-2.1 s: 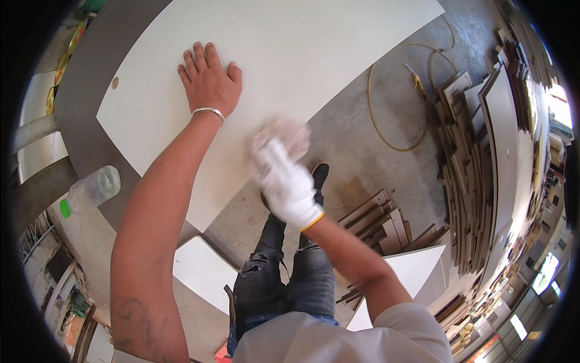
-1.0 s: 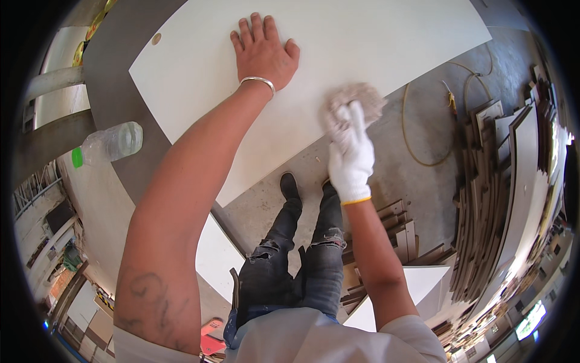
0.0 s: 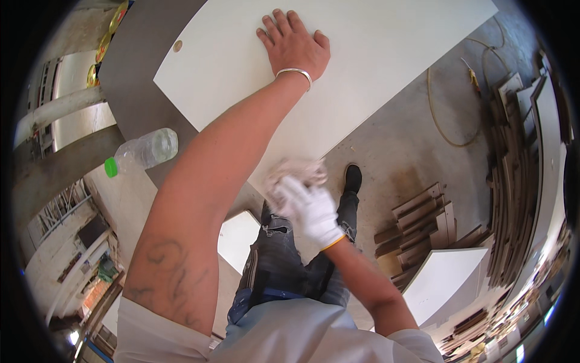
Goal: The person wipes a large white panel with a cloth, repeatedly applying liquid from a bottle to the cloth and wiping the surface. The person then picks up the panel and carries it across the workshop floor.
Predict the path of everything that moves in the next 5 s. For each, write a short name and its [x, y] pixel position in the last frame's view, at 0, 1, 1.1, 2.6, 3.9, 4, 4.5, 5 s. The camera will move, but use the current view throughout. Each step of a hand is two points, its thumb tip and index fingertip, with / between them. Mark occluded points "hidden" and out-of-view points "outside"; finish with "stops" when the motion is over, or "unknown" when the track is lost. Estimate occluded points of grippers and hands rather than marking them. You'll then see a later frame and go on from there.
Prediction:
pinkish-beige cloth: [294, 179] [267, 156] [263, 154] [297, 170] [309, 167] [315, 156] [374, 105] [365, 119]
clear plastic bottle with green cap: [144, 152] [177, 126] [178, 130] [131, 148] stops
left hand: [315, 31]/[288, 11] [177, 137]/[167, 117] [176, 138]/[170, 118] [176, 172]/[167, 161] [264, 72]/[268, 46] [255, 72]/[258, 47] stops
right hand: [295, 204]/[286, 182] [292, 163]/[290, 141] [286, 156]/[282, 136] [279, 197]/[291, 173] [296, 177]/[300, 179] [302, 163]/[309, 164] [353, 119]/[362, 115] [347, 127]/[358, 124]

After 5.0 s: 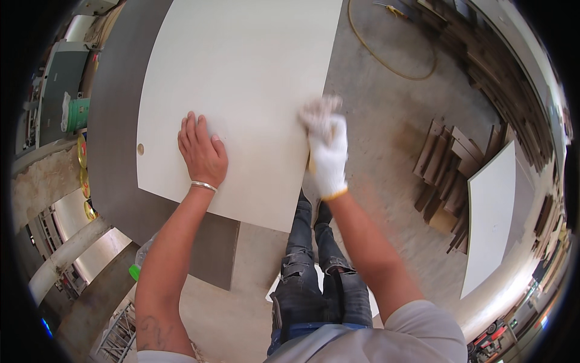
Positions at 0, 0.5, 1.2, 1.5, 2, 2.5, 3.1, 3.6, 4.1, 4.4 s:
pinkish-beige cloth: [319, 113] [320, 101] [319, 97] [340, 30] [334, 57] [333, 74] [317, 138] [319, 110] [315, 150] [320, 109]
right hand: [310, 131]/[315, 122] [312, 110]/[312, 104] [316, 114]/[313, 98] [332, 37]/[336, 25] [329, 66]/[328, 50] [326, 95]/[326, 85] [313, 150]/[314, 140] [314, 128]/[313, 112] [308, 167]/[314, 155] [317, 124]/[317, 111]

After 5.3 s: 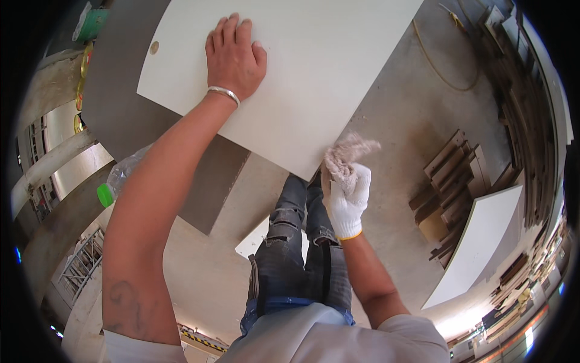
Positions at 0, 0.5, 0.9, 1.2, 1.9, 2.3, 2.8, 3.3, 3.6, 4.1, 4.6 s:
pinkish-beige cloth: [346, 156] [334, 144] [343, 139] [342, 133] [347, 125] [369, 85] [348, 132] [374, 71] [334, 128] [411, 40] [338, 118]
right hand: [331, 176]/[343, 170] [327, 161]/[328, 155] [331, 149]/[335, 138] [331, 133]/[336, 130] [343, 131]/[342, 122] [357, 96]/[360, 89] [329, 136]/[340, 125] [362, 79]/[366, 71] [324, 145]/[328, 137] [406, 53]/[412, 39] [308, 153]/[312, 120]

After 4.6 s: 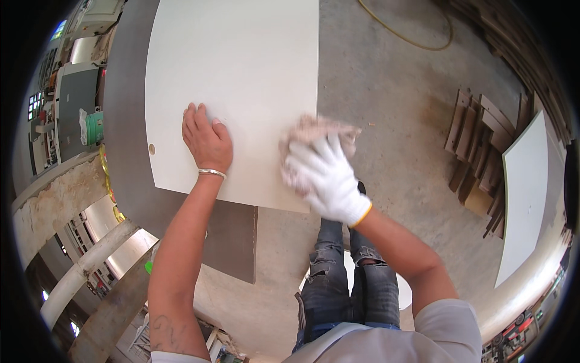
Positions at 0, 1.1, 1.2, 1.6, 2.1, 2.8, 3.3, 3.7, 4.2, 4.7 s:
pinkish-beige cloth: [315, 147] [311, 102] [313, 50] [313, 217] [375, 212] [287, 274] [257, 270] [266, 255] [261, 223] [238, 222]
clear plastic bottle with green cap: [153, 257] [153, 257] [153, 257] [153, 257] [153, 257] [153, 257] [153, 257] [153, 257] [160, 246] [140, 273]
left hand: [215, 120]/[202, 104] [218, 121]/[205, 105] [221, 118]/[207, 101] [215, 118]/[203, 103] [271, 211]/[265, 188] [261, 251]/[256, 239] [221, 271]/[232, 271] [236, 237]/[230, 232] [201, 219]/[185, 213] [173, 234]/[170, 225]
right hand: [304, 189]/[291, 161] [318, 143]/[294, 130] [318, 88]/[297, 69] [316, 256]/[299, 234] [427, 206]/[392, 186] [291, 281]/[278, 257] [276, 267]/[267, 244] [274, 254]/[266, 230] [272, 225]/[259, 202] [236, 216]/[231, 197]

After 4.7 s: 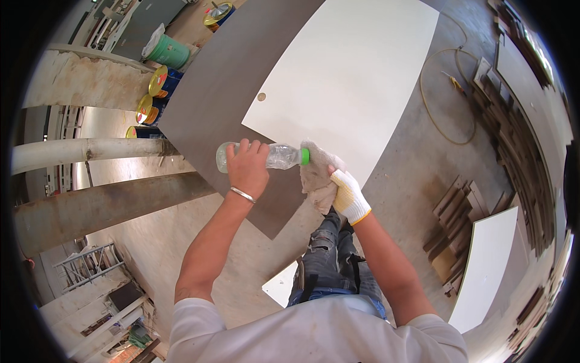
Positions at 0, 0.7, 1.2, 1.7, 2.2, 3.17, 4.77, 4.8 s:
pinkish-beige cloth: [320, 175] [390, 186] [366, 171] [364, 172] [374, 157] [353, 205] [263, 119] [255, 111]
clear plastic bottle with green cap: [263, 157] [240, 172] [245, 172] stops
left hand: [257, 160]/[263, 152] [245, 180]/[229, 170] [308, 134]/[299, 117] [310, 131]/[301, 113] [313, 128]/[303, 110] [317, 128]/[306, 110] [377, 196]/[365, 194] [377, 191]/[366, 190]
right hand: [329, 168]/[319, 159] [398, 197]/[395, 184] [357, 193]/[361, 173] [360, 195]/[357, 177] [367, 179]/[365, 160] [350, 224]/[347, 211] [281, 132]/[268, 133] [271, 126]/[259, 127]

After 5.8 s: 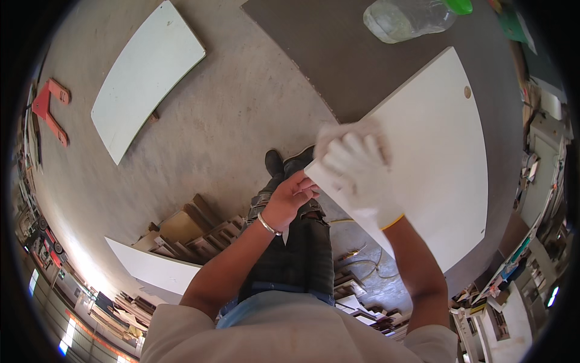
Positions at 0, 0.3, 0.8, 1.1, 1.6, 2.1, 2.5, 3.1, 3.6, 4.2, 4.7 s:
pinkish-beige cloth: [352, 150] [343, 148] [451, 78] [397, 114] [453, 65] [455, 66] [455, 64] [458, 70] [460, 70] [360, 144] [354, 144]
left hand: [312, 192]/[319, 173] [307, 192]/[315, 172] [315, 168]/[311, 157] [301, 172]/[296, 161] [295, 174]/[290, 163] [291, 175]/[285, 163] [295, 170]/[288, 161] [299, 174]/[292, 164] [303, 173]/[298, 164] [302, 170]/[299, 165] [265, 162]/[308, 156]
right hand: [337, 180]/[338, 165] [332, 180]/[321, 162] [433, 87]/[434, 75] [390, 128]/[389, 116] [432, 64]/[435, 50] [432, 64]/[438, 52] [434, 60]/[441, 53] [439, 66]/[445, 54] [441, 78]/[445, 66] [342, 174]/[339, 162] [336, 176]/[334, 157]

